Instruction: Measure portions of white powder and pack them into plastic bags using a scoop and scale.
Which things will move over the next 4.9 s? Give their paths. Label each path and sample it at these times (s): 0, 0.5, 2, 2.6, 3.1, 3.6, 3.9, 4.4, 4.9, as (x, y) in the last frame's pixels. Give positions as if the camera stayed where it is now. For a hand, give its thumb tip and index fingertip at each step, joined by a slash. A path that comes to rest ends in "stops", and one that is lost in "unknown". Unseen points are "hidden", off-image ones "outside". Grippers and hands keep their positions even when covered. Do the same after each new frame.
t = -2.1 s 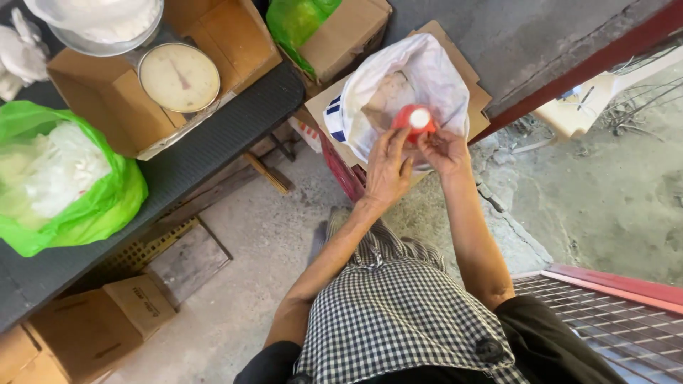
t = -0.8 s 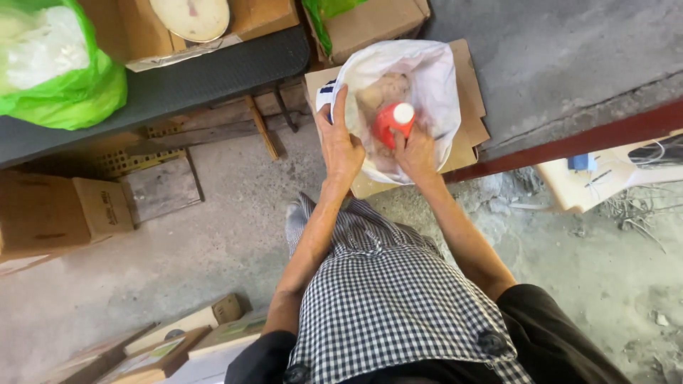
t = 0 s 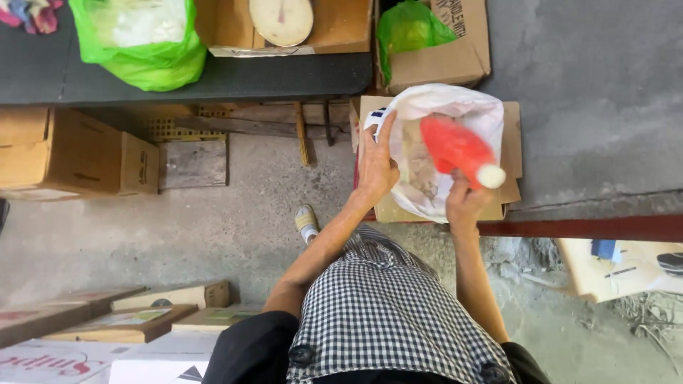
red plastic jug scoop: (459, 150) (438, 164) (463, 194) stops
left hand: (385, 162)/(390, 112) (389, 164)/(396, 112) (452, 142)/(447, 109) (456, 141)/(465, 144) (378, 115)/(380, 93) (289, 21)/outside outside outside outside
right hand: (456, 167)/(455, 162) (445, 171)/(448, 166) (467, 141)/(458, 125) (453, 139)/(466, 129) (411, 69)/(417, 53) outside outside outside outside

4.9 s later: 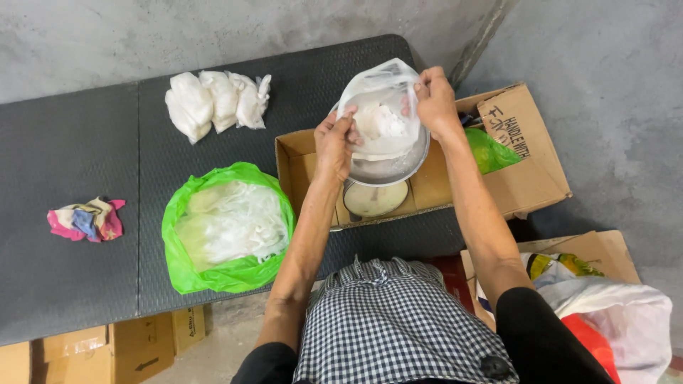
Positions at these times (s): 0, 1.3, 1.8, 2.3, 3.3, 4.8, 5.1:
clear plastic bag of white powder: (381, 115) (371, 99) (379, 83) (397, 94) (380, 121) (395, 150) (405, 146)
left hand: (349, 114)/(356, 109) (307, 24)/(303, 13) outside (411, 14)/(410, 16) (411, 125)/(395, 104) (395, 131)/(389, 120) (405, 119)/(404, 113)
right hand: (418, 80)/(420, 79) outside (437, 90)/(464, 18) (364, 92)/(375, 73) (350, 86)/(347, 86) (490, 155)/(485, 159) (406, 227)/(400, 235)

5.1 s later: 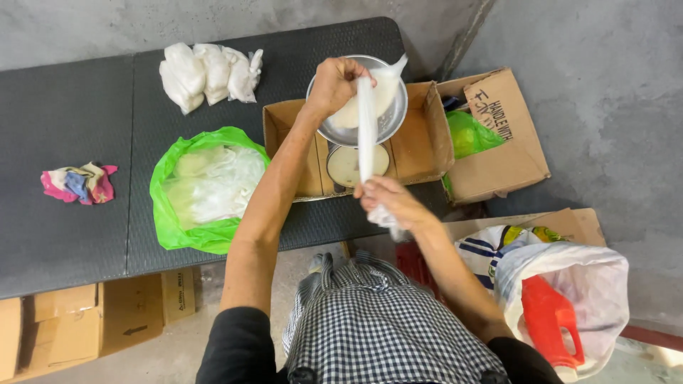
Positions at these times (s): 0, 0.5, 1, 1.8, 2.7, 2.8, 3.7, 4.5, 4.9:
clear plastic bag of white powder: (364, 105) (361, 139) (348, 103) (352, 84) (352, 99) (351, 97) (356, 100) (302, 94) (236, 140)
left hand: (370, 84)/(370, 79) (375, 111)/(370, 108) (337, 88)/(342, 87) (346, 93)/(346, 87) (353, 94)/(357, 92) (354, 90)/(356, 88) (348, 97)/(346, 93) (299, 102)/(280, 86) (230, 131)/(216, 134)
right hand: (366, 187)/(360, 196) (396, 83)/(394, 83) (379, 58)/(374, 55) (348, 92)/(353, 89) (367, 83)/(362, 84) (358, 90)/(359, 89) (359, 85)/(367, 55) (327, 73)/(323, 73) (254, 153)/(251, 139)

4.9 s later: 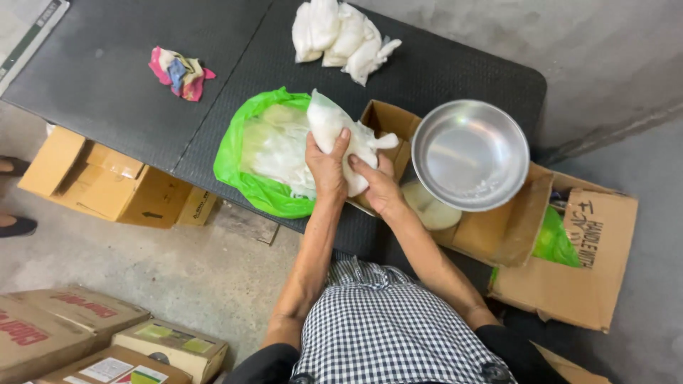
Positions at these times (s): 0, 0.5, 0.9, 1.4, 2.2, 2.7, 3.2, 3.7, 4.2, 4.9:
clear plastic bag of white powder: (344, 139) (334, 88) (358, 40) (362, 49) (349, 49) stops
bunch of empty clear plastic bags: (280, 149) (280, 149) (280, 149) (280, 149) (280, 149) (307, 136) (293, 132) (311, 133) (303, 136) (319, 140)
left hand: (344, 131)/(329, 123) (327, 72)/(326, 66) (353, 24)/(350, 17) (348, 57)/(359, 34) (281, 107)/(290, 104) (301, 170)/(297, 146) (249, 113)/(254, 106) (294, 161)/(300, 140) (292, 130)/(293, 108) (294, 152)/(301, 130)
right hand: (352, 159)/(355, 142) (345, 97)/(347, 91) (364, 47)/(368, 41) (352, 82)/(374, 63) (325, 126)/(320, 121) (310, 169)/(310, 163) (330, 147)/(342, 117) (332, 114)/(333, 112) (324, 139)/(328, 127) (345, 135)/(348, 134)

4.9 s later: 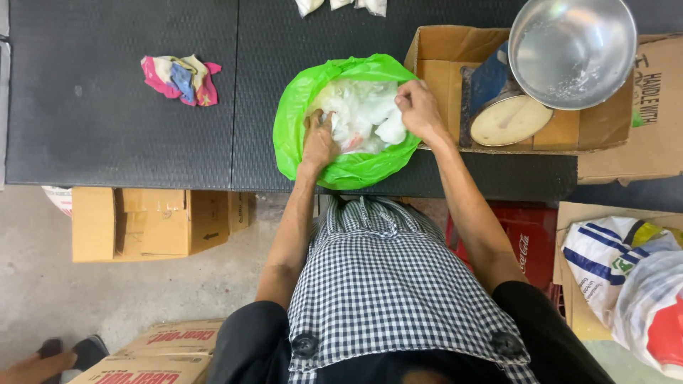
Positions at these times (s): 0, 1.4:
bunch of empty clear plastic bags: (363, 115) (349, 124)
left hand: (332, 139)/(330, 112) (315, 98)/(314, 97)
right hand: (396, 98)/(399, 95) (386, 140)/(382, 132)

